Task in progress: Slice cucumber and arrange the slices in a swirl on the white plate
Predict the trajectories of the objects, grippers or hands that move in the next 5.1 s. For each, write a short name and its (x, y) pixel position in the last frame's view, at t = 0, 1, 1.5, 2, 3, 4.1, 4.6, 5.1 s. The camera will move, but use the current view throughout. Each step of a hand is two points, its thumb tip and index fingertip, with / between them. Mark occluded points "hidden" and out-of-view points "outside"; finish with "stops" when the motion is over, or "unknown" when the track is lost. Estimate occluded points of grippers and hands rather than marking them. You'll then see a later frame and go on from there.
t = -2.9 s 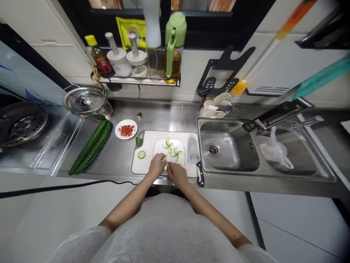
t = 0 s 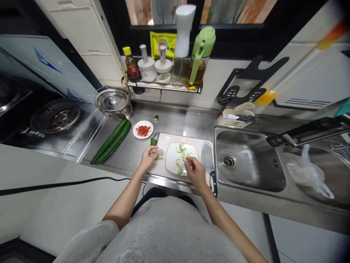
thin cucumber slice: (160, 153) (169, 156) (171, 158) (174, 160) (178, 163) stops
left hand: (159, 152)/(158, 148) (163, 152)/(163, 159) (170, 156)/(168, 155) (175, 160)/(172, 152) (177, 166)/(179, 163) stops
right hand: (186, 161)/(185, 159) (172, 156)/(171, 158) (175, 158)/(175, 160) (177, 158)/(180, 161) (182, 164)/(182, 166) (183, 163)/(182, 163) (188, 159)/(188, 159) (185, 169)/(185, 169)

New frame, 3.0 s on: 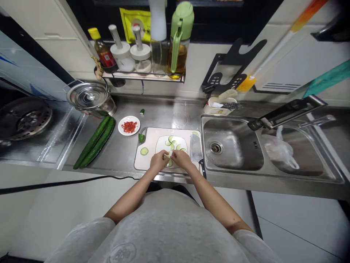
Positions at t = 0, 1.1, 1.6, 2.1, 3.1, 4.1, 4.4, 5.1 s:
right hand: (172, 156)/(173, 158) (173, 155)/(173, 155) (178, 151)/(178, 150) (176, 160)/(175, 160) (176, 162)/(175, 161) (173, 166)/(171, 165) (173, 166)/(171, 165) (178, 161)/(176, 158)

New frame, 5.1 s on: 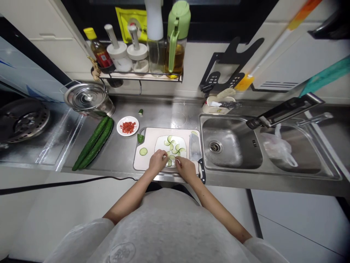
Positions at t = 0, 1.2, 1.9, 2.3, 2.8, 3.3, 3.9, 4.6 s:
thin cucumber slice: (143, 151) (143, 151) (143, 151) (143, 150) (145, 151) (156, 153) (159, 149) (158, 147)
left hand: (167, 157)/(167, 156) (140, 152)/(139, 150) (143, 152)/(140, 150) (143, 152)/(141, 150) (143, 153)/(143, 149) (155, 152)/(154, 147) (154, 141)/(157, 151) (157, 145)/(157, 148)
right hand: (177, 160)/(175, 157) (182, 155)/(179, 153) (177, 161)/(174, 157) (176, 162)/(173, 158) (173, 160)/(171, 157) (158, 154)/(156, 151) (163, 146)/(161, 147) (162, 148)/(161, 148)

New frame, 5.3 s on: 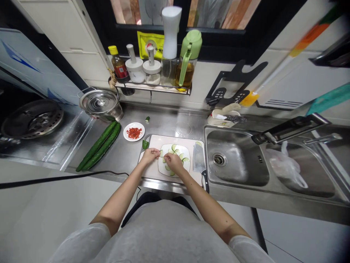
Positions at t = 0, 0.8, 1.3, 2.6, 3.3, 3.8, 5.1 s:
left hand: (163, 152)/(160, 153) (160, 155)/(162, 151) (161, 155)/(162, 151) (162, 155)/(163, 151) (163, 156)/(164, 151) (143, 154)/(142, 152) (147, 159)/(143, 156)
right hand: (166, 157)/(164, 158) (167, 161)/(166, 159) (166, 161)/(167, 160) (165, 162)/(168, 161) (165, 163)/(168, 161) (207, 156)/(205, 155) (191, 166)/(190, 163)

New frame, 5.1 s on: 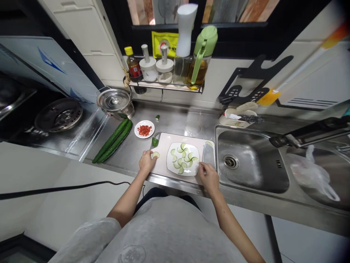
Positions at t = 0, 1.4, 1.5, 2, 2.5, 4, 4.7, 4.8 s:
thin cucumber slice: (156, 155) (173, 158) (172, 158) (173, 158) (173, 157) (173, 152) stops
left hand: (156, 156)/(153, 153) (168, 151)/(167, 153) (169, 152)/(171, 156) (173, 159)/(171, 152) (174, 161)/(170, 150) (171, 157)/(173, 154) stops
right hand: (200, 166)/(199, 163) (178, 156)/(175, 158) (178, 158)/(175, 158) (177, 162)/(176, 163) (177, 160)/(177, 162) (177, 151)/(177, 154) stops

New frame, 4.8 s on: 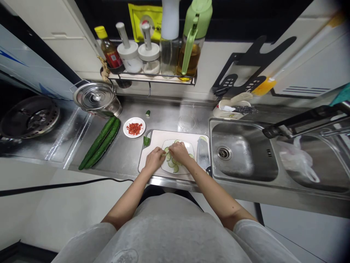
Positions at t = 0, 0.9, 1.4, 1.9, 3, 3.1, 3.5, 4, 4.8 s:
left hand: (164, 156)/(166, 153) (166, 155)/(166, 152) (174, 159)/(179, 155) (181, 162)/(187, 160) (178, 158)/(182, 155) (176, 157)/(179, 154) (175, 158)/(180, 155) (175, 157)/(180, 153) (165, 148)/(168, 145)
right hand: (170, 150)/(170, 152) (175, 145)/(174, 146) (188, 155)/(190, 158) (189, 158)/(190, 161) (188, 152)/(190, 153) (186, 149)/(188, 150) (180, 145)/(182, 146) (180, 145)/(182, 146) (193, 137)/(194, 141)

